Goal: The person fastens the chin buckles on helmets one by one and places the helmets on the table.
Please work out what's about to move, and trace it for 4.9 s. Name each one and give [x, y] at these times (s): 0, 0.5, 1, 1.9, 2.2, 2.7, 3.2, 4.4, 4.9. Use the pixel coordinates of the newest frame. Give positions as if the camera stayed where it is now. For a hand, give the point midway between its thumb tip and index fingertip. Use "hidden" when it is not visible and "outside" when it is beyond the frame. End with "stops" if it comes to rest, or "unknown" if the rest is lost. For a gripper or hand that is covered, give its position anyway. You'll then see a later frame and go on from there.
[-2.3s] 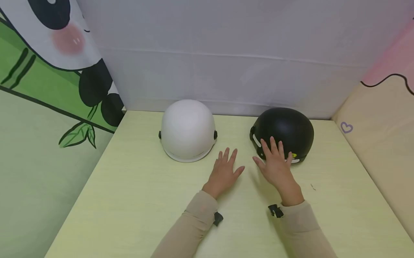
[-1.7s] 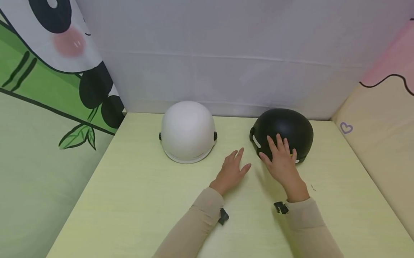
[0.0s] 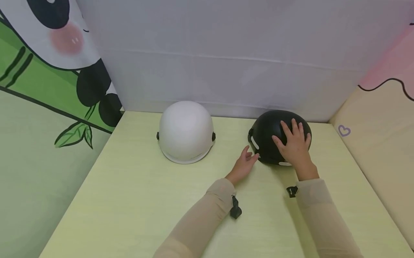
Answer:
left hand: [247, 149] [248, 146] [249, 144] [250, 144] [250, 145] [250, 144] [249, 142] [250, 137] [250, 135]

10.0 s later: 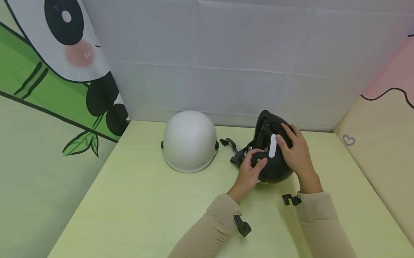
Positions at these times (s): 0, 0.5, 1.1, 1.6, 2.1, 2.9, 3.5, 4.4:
black helmet: [274, 148] [274, 148] [274, 149] [274, 149] [273, 150] [271, 151] [270, 153] [270, 157]
left hand: [259, 154] [259, 154] [261, 154] [263, 156] [260, 158] [233, 154] [225, 153] [220, 152]
right hand: [273, 129] [274, 129] [273, 128] [264, 126] [271, 126] [285, 130] [290, 135] [293, 140]

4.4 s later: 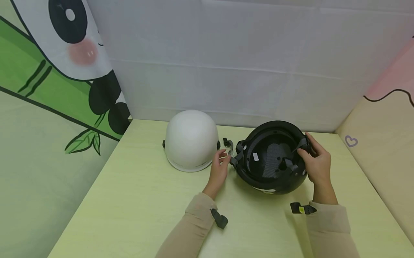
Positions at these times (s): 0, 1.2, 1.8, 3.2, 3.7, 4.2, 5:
black helmet: [272, 157] [276, 164] [277, 165] [281, 166] [282, 166] [284, 166] [287, 167]
left hand: [222, 152] [226, 148] [227, 147] [230, 156] [230, 155] [227, 151] [223, 148]
right hand: [295, 140] [302, 148] [303, 149] [305, 153] [308, 154] [310, 155] [310, 158]

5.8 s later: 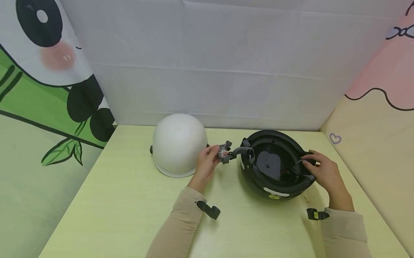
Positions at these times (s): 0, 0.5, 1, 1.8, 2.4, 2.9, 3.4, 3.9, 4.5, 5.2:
left hand: [215, 146] [215, 144] [215, 141] [218, 143] [218, 142] [224, 145] [227, 149] [230, 152] [237, 159] [238, 158]
right hand: [296, 160] [302, 153] [305, 149] [305, 148] [294, 152] [296, 160] [299, 167] [303, 171] [303, 174] [303, 169]

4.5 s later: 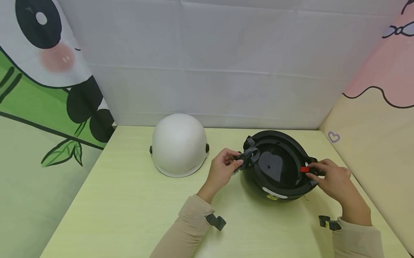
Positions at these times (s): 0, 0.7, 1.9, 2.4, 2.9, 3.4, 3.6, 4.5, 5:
left hand: [235, 158] [237, 157] [258, 136] [257, 131] [266, 149] [268, 152] stops
right hand: [301, 172] [302, 167] [284, 152] [283, 151] [284, 152] [282, 153] [283, 154] [281, 155] [279, 156]

